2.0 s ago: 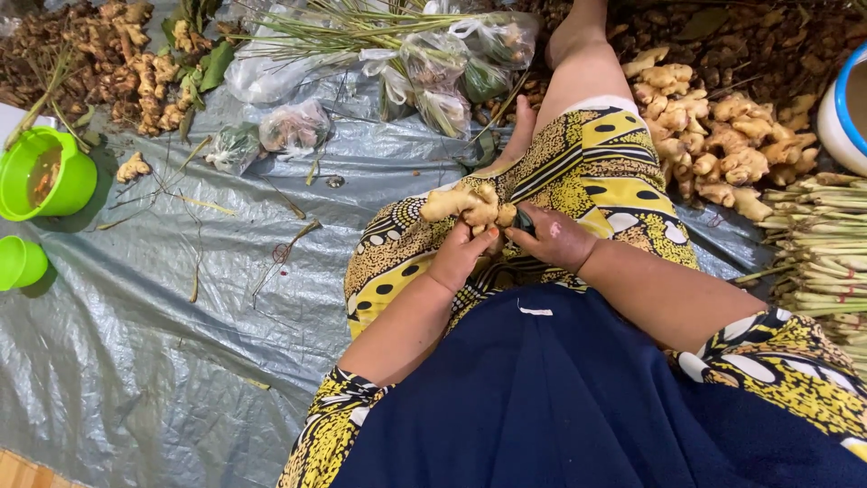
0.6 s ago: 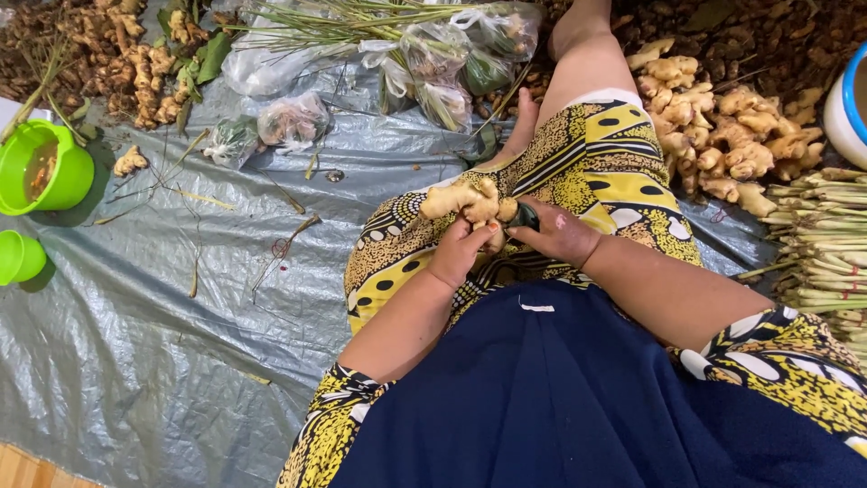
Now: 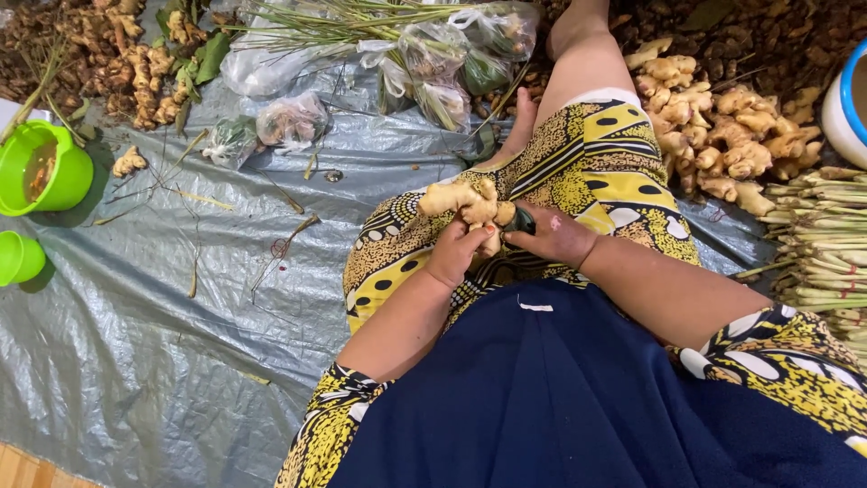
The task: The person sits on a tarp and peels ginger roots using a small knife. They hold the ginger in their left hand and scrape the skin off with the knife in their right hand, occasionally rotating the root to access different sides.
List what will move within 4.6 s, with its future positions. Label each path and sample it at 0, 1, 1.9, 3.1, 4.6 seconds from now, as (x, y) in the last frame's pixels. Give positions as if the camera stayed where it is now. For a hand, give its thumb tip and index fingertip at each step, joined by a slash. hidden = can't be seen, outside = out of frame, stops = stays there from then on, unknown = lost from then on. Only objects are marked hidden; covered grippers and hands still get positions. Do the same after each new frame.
left hand: (492, 230)/(491, 215) (490, 230)/(489, 217) (490, 230)/(491, 218) (491, 233)/(494, 223) (509, 258)/(514, 248)
right hand: (505, 236)/(510, 207) (504, 231)/(507, 211) (504, 232)/(509, 208) (501, 229)/(494, 183) (505, 234)/(477, 181)

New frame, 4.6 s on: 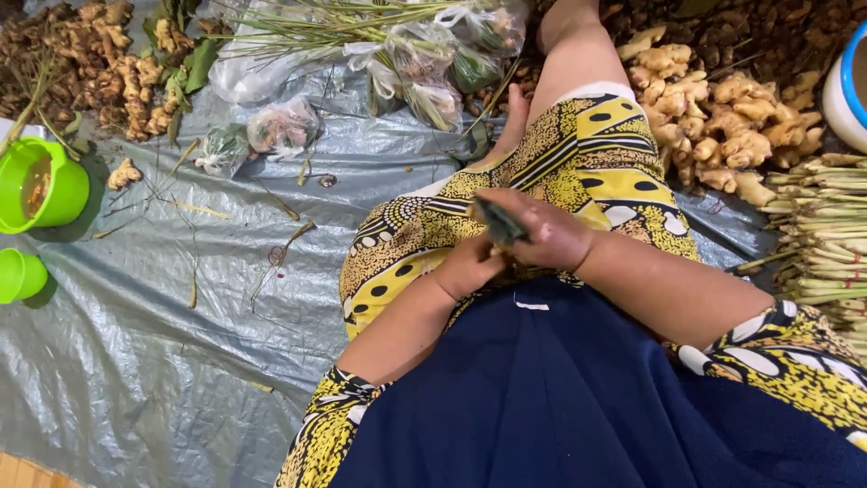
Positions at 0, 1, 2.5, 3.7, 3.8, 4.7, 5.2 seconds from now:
knobby pale ginger root: (480, 217) (491, 224) (495, 225) (483, 206) (481, 210) (484, 226) (473, 233)
small dark green scraping tool (knife): (500, 221) (546, 182) (490, 184) (525, 197) (531, 188) (529, 192) (499, 213)
left hand: (507, 258)/(512, 248) (475, 229)/(477, 223) (484, 204)/(485, 198) (473, 213)/(472, 192) (478, 218)/(469, 197) (482, 216)/(493, 225) (485, 222)/(481, 228)
right hand: (502, 236)/(471, 183) (531, 200)/(523, 171) (493, 194)/(492, 159) (502, 198)/(498, 182) (511, 189)/(506, 173) (513, 192)/(514, 180) (486, 216)/(477, 192)

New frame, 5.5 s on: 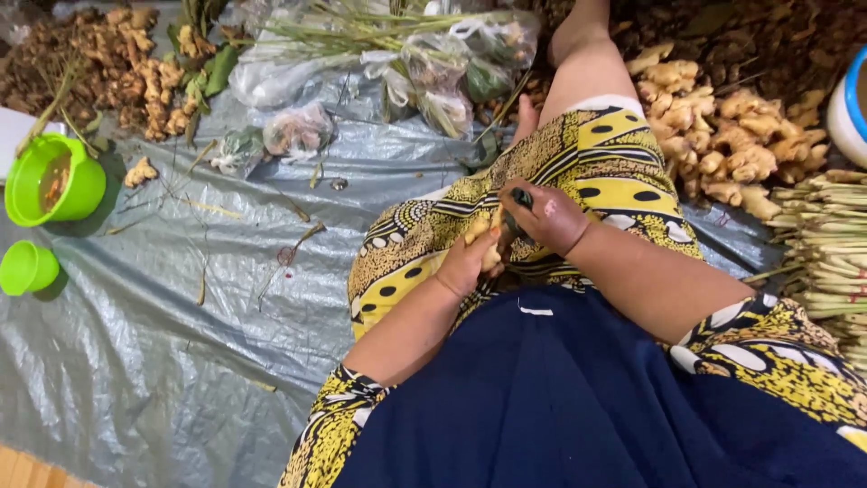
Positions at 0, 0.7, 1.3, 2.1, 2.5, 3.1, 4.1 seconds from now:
small dark green scraping tool (knife): (520, 199) (504, 220) (525, 207) (564, 179) (524, 204) (531, 202) (525, 208)
left hand: (500, 226)/(498, 234) (499, 243)/(502, 252) (484, 220)/(491, 225) (478, 216)/(484, 226) (481, 224)/(488, 232) (476, 220)/(477, 230) (486, 231)/(496, 231)
right hand: (502, 200)/(501, 194) (490, 225)/(488, 219) (507, 206)/(497, 181) (546, 171)/(538, 158) (512, 202)/(504, 192) (518, 207)/(509, 190) (513, 210)/(501, 200)

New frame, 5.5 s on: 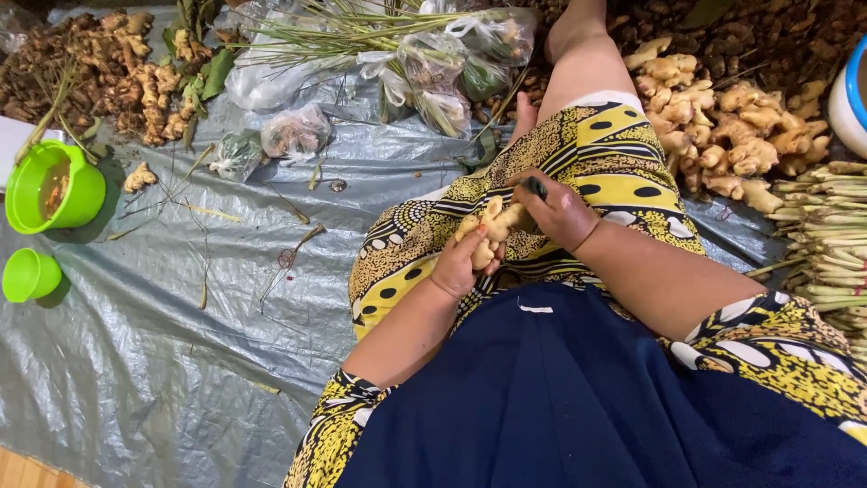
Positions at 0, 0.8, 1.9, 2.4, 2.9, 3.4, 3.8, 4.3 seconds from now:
small dark green scraping tool (knife): (534, 188) (538, 186) (537, 186) (534, 184) (534, 185) (525, 192) (562, 169) (525, 200)
left hand: (482, 227)/(493, 224) (476, 220)/(482, 229) (481, 224)/(471, 232) (494, 225)/(493, 227) (501, 232)/(499, 230) (499, 231)/(496, 231) (496, 230)/(499, 224) (491, 226)/(492, 227)
right hand: (520, 188)/(511, 181) (526, 182)/(517, 192) (523, 181)/(513, 192) (512, 184)/(521, 192) (522, 182)/(526, 186) (510, 198)/(509, 198) (546, 162)/(541, 162) (503, 206)/(500, 191)

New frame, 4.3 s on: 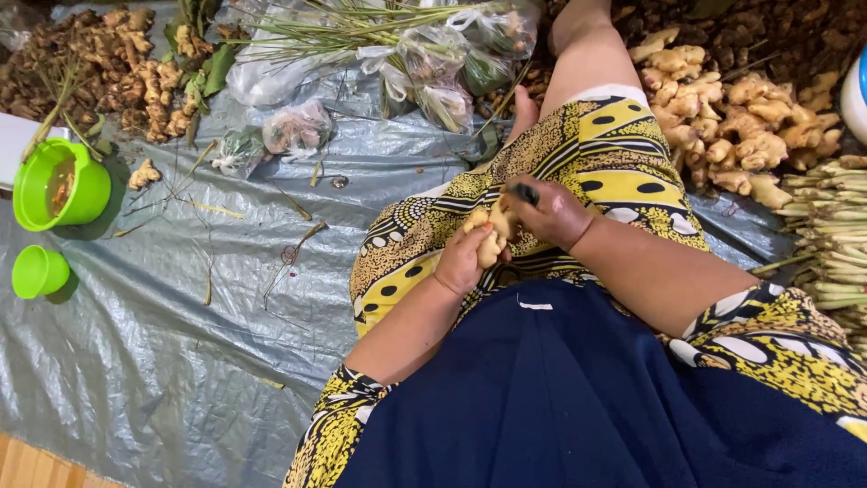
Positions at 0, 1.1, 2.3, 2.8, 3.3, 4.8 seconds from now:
small dark green scraping tool (knife): (524, 194) (540, 180) (505, 214) (535, 184) (521, 196) (510, 205)
left hand: (490, 221)/(492, 223) (480, 219)/(476, 221) (484, 226)/(487, 218) (486, 228)/(486, 228) (476, 223)/(469, 221) (482, 226)/(482, 216)
right hand: (502, 201)/(499, 186) (523, 172)/(522, 178) (493, 219)/(488, 195) (512, 178)/(515, 190) (507, 199)/(496, 185) (503, 209)/(493, 192)

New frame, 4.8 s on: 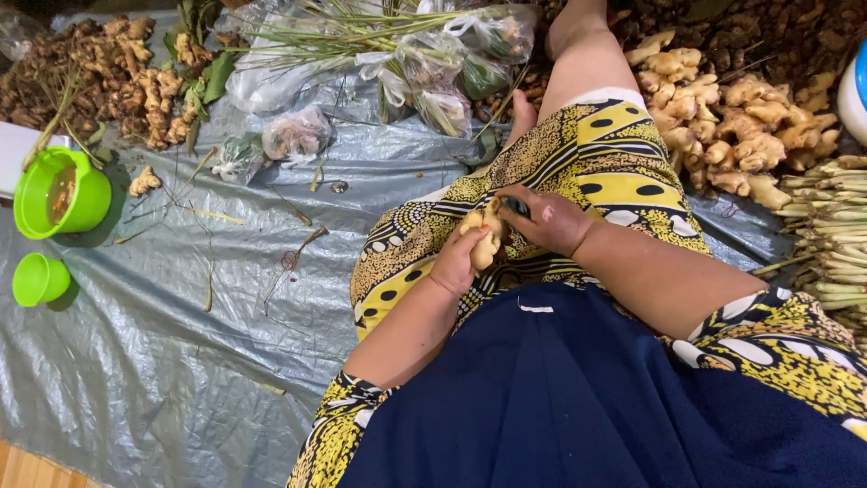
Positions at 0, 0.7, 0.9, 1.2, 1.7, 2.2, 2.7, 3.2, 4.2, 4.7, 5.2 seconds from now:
right hand: (508, 211)/(498, 193) (508, 194)/(522, 217) (506, 197)/(523, 217) (505, 199)/(514, 210) (506, 200)/(513, 202) (509, 200)/(515, 206) (508, 201)/(513, 196) stops

